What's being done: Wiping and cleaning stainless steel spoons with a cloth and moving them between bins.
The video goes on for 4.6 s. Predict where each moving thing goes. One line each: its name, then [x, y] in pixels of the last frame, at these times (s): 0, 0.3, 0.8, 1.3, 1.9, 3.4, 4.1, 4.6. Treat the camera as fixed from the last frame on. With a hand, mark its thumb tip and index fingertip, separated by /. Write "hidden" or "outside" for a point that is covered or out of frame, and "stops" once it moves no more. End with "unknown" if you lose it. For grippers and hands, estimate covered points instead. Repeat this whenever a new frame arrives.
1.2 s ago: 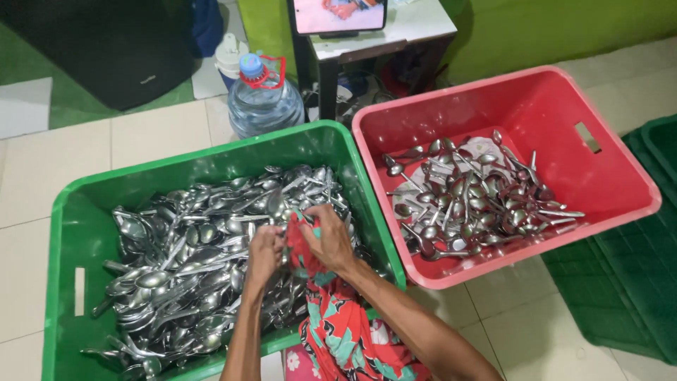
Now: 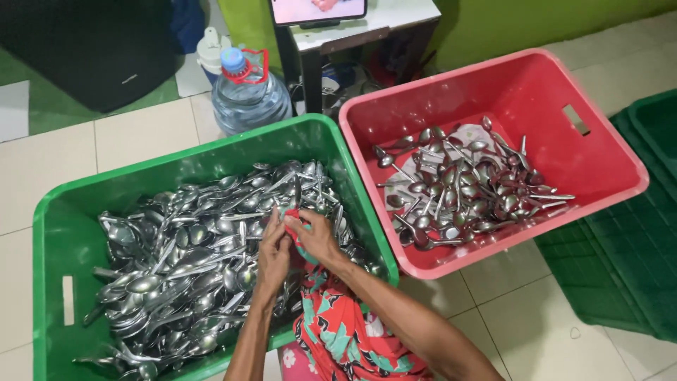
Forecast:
small bunch of steel spoons: [290, 210] [273, 222] [243, 192] [248, 196] [269, 215] [271, 242] [272, 213] [265, 215]
left hand: [289, 237]/[290, 215] [264, 219]/[268, 218] [195, 193]/[205, 196] [250, 211]/[249, 206] [258, 238]/[272, 237] [271, 244]/[280, 248] [266, 239]/[271, 232] [273, 217]/[259, 203]
right hand: [282, 221]/[285, 221] [280, 249]/[286, 246] [282, 289]/[293, 286] [284, 285]/[285, 274] [295, 217]/[297, 209] [274, 227]/[270, 219] [308, 196]/[305, 191] [279, 238]/[289, 246]

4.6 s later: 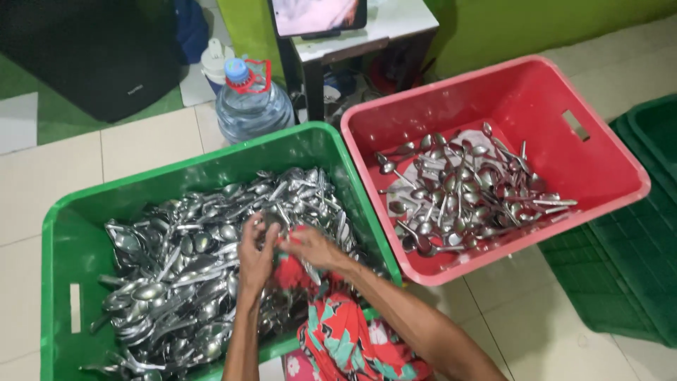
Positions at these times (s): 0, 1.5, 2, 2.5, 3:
red and teal patterned cloth: [330, 312] [330, 298] [323, 294] [330, 306] [327, 318]
small bunch of steel spoons: [271, 224] [260, 256] [261, 251] [265, 235] [264, 245]
left hand: [279, 226]/[264, 213] [226, 223]/[245, 214] [227, 219]/[254, 211] [255, 223]/[274, 225] [240, 221]/[259, 219]
right hand: [285, 247]/[295, 255] [319, 228]/[330, 230] [300, 215]/[299, 230] [270, 247]/[278, 254] [291, 272]/[298, 274]

